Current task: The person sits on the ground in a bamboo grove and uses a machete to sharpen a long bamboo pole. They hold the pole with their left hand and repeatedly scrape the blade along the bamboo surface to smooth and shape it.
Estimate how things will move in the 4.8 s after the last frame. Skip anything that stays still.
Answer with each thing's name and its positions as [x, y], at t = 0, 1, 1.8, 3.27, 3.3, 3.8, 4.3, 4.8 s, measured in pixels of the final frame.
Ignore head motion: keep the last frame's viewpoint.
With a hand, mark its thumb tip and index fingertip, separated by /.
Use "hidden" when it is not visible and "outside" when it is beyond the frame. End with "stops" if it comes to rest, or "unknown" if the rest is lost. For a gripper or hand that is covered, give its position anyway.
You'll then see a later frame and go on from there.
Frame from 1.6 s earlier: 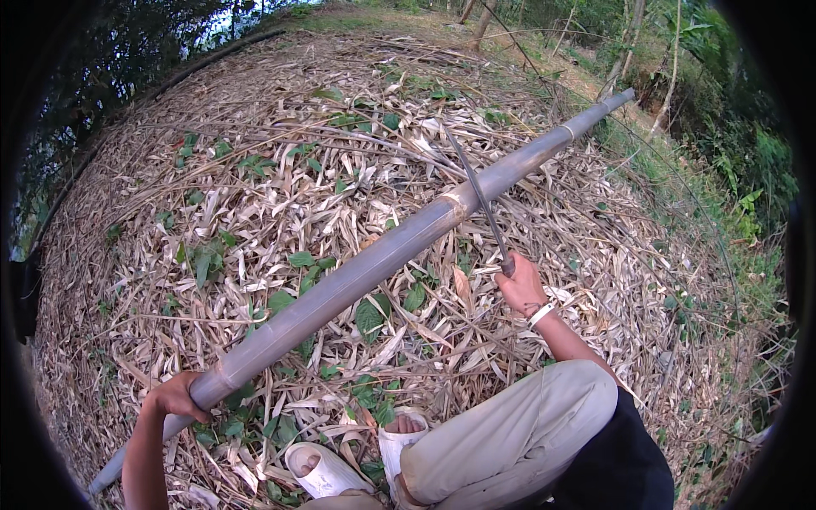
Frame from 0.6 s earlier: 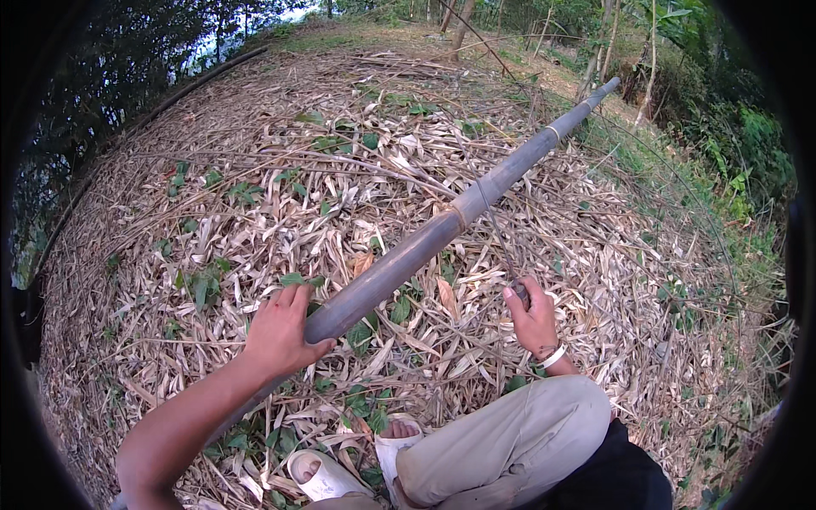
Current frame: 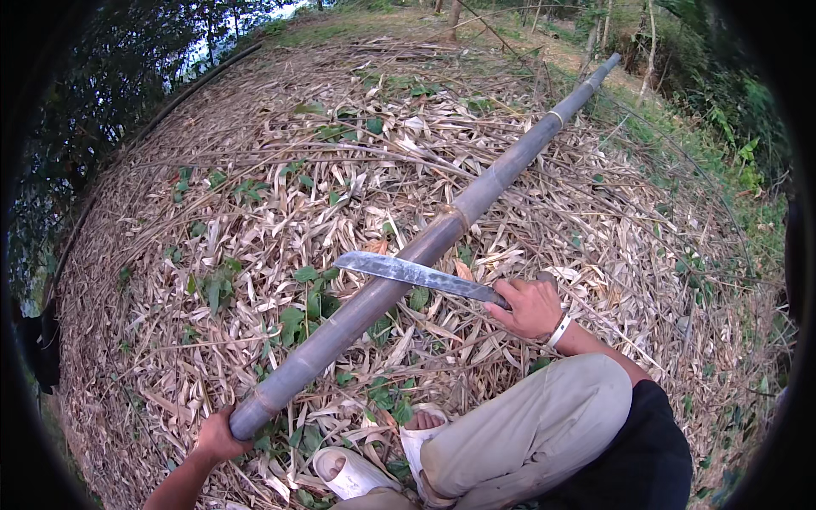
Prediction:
long bamboo pole: [362, 310] [383, 331] [354, 337] [362, 341] [361, 341] [364, 340] stops
machete: [436, 279] [443, 289] [432, 256] [513, 223] [516, 219] [537, 212] [486, 226] [536, 187]
left hand: [253, 447]/[232, 417] [280, 441]/[264, 424] [295, 424]/[281, 394] [284, 438]/[268, 411] [285, 438]/[268, 412] [285, 438]/[263, 410] [276, 442]/[256, 414] [274, 443]/[255, 419]
right hand: [489, 303]/[504, 292] [503, 300]/[520, 287] [478, 307]/[485, 281] [522, 262]/[524, 255] [524, 258]/[527, 252] [536, 253]/[537, 246] [515, 271]/[511, 250] [533, 240]/[532, 225]

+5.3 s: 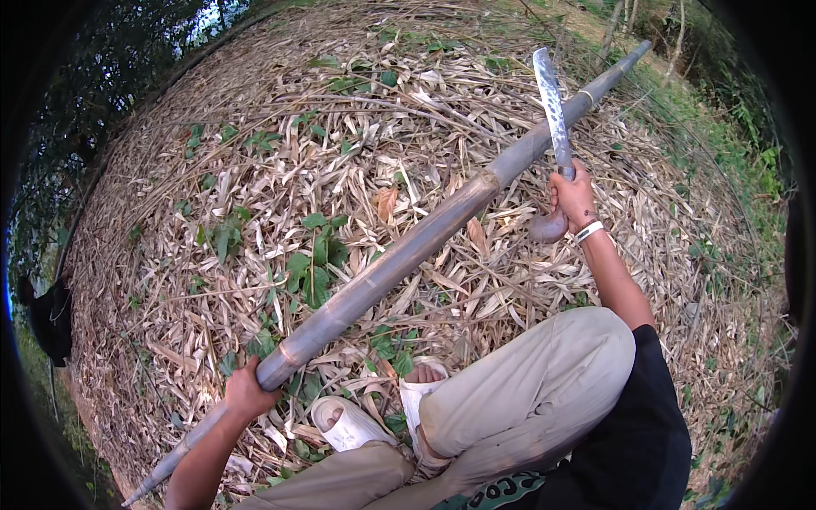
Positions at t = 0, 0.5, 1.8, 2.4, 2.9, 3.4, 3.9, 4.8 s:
machete: [558, 130] [507, 172] [498, 193] [503, 176] [522, 161] [566, 138] [498, 189] [502, 184]
right hand: [544, 185]/[545, 171] [529, 214]/[528, 193] [530, 238]/[527, 216] [529, 222]/[528, 201] [540, 216]/[538, 193] [550, 205]/[551, 183] [528, 236]/[525, 213] [523, 240]/[522, 222]

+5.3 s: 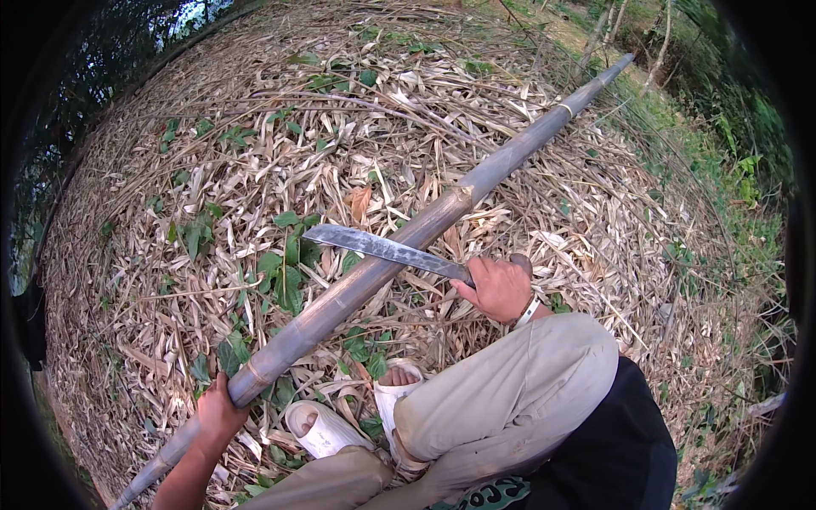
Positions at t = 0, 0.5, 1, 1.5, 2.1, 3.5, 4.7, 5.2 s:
machete: [408, 255] [463, 190] [454, 211] [447, 219] [436, 216] [446, 211] [490, 179] [475, 196]
right hand: [459, 276]/[482, 267] [488, 239]/[508, 240] [483, 257]/[505, 253] [497, 254]/[514, 249] [482, 252]/[499, 250] [477, 256]/[497, 253] [529, 214]/[541, 221] [507, 248]/[520, 249]

